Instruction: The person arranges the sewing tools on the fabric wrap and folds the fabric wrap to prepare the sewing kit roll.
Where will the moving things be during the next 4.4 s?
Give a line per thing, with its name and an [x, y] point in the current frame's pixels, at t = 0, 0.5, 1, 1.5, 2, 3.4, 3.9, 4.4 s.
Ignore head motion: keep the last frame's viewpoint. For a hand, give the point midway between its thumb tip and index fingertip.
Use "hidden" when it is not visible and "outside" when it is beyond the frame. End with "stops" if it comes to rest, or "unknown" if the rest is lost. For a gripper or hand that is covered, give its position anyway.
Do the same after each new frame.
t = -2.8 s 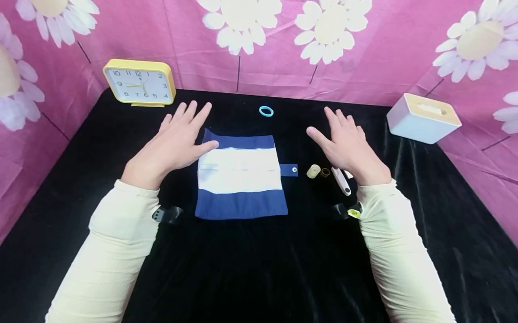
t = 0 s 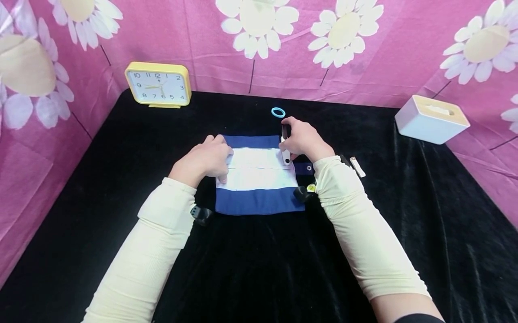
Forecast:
white thread snips with black blades: [285, 147] [286, 147] [286, 148] [288, 155] [289, 168] [288, 175] stops
right hand: [288, 134] [287, 136] [288, 137] [289, 144] [289, 154] [325, 145] [357, 152] [363, 162]

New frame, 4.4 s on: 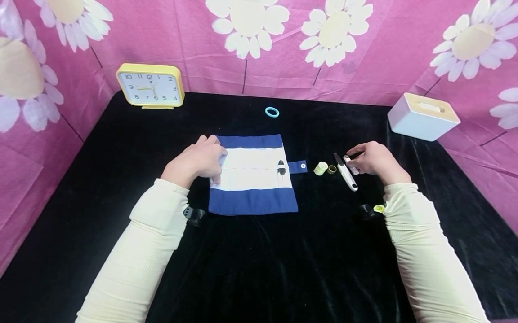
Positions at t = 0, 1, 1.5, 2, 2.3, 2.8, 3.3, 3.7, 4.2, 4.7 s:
small white sewing tool: [351, 165] [287, 145] [264, 154] [263, 154] [262, 155] [264, 156] [263, 159] [264, 168] stops
right hand: [355, 159] [289, 137] [267, 147] [267, 147] [266, 148] [267, 151] [266, 154] [267, 161] [270, 143] [314, 131]

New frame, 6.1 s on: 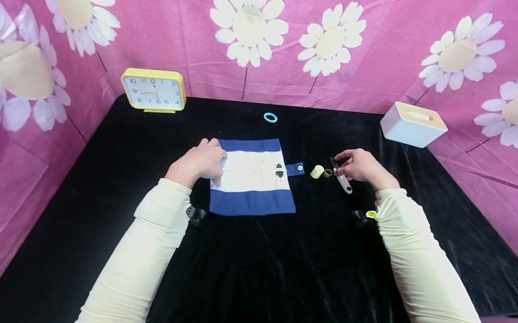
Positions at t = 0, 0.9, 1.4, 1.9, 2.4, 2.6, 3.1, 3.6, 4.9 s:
white thread snips with black blades: [341, 176] [300, 151] [262, 150] [256, 148] stops
left hand: [226, 170] [226, 170] [227, 170] [226, 169] [226, 169] [226, 169] [226, 168] [234, 166] [255, 168]
right hand: [342, 167] [300, 135] [265, 136] [261, 132] [260, 135] [261, 133] [258, 139] stops

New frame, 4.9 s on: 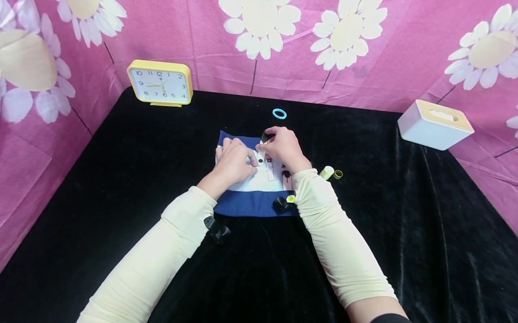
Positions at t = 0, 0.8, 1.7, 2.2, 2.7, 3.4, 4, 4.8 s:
left hand: [262, 168] [258, 167] [243, 166] [251, 166] [261, 167] stops

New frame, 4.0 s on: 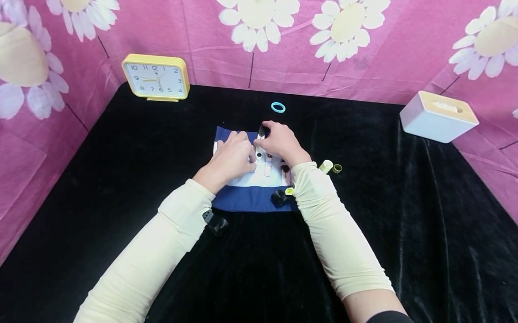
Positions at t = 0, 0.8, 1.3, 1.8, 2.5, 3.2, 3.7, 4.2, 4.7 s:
white thread snips with black blades: [260, 143] [260, 143] [260, 148] [257, 161] [256, 167] [257, 172] stops
left hand: [259, 165] [258, 165] [258, 164] [245, 164] [241, 164] stops
right hand: [264, 131] [264, 132] [261, 136] [257, 147] [259, 153] [260, 157] [263, 156] [295, 123] [344, 146]

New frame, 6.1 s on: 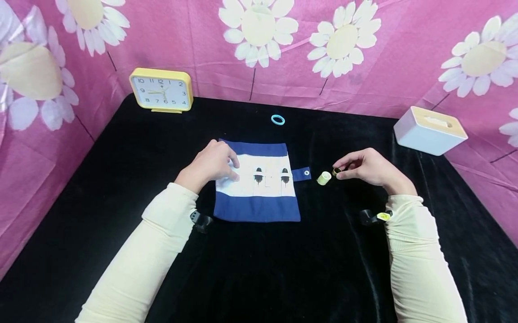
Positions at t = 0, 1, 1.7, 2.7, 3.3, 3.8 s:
brass thimble ring: [336, 171] [304, 152] [252, 152] [247, 163] stops
right hand: [343, 172] [309, 152] [255, 152] [250, 165] stops

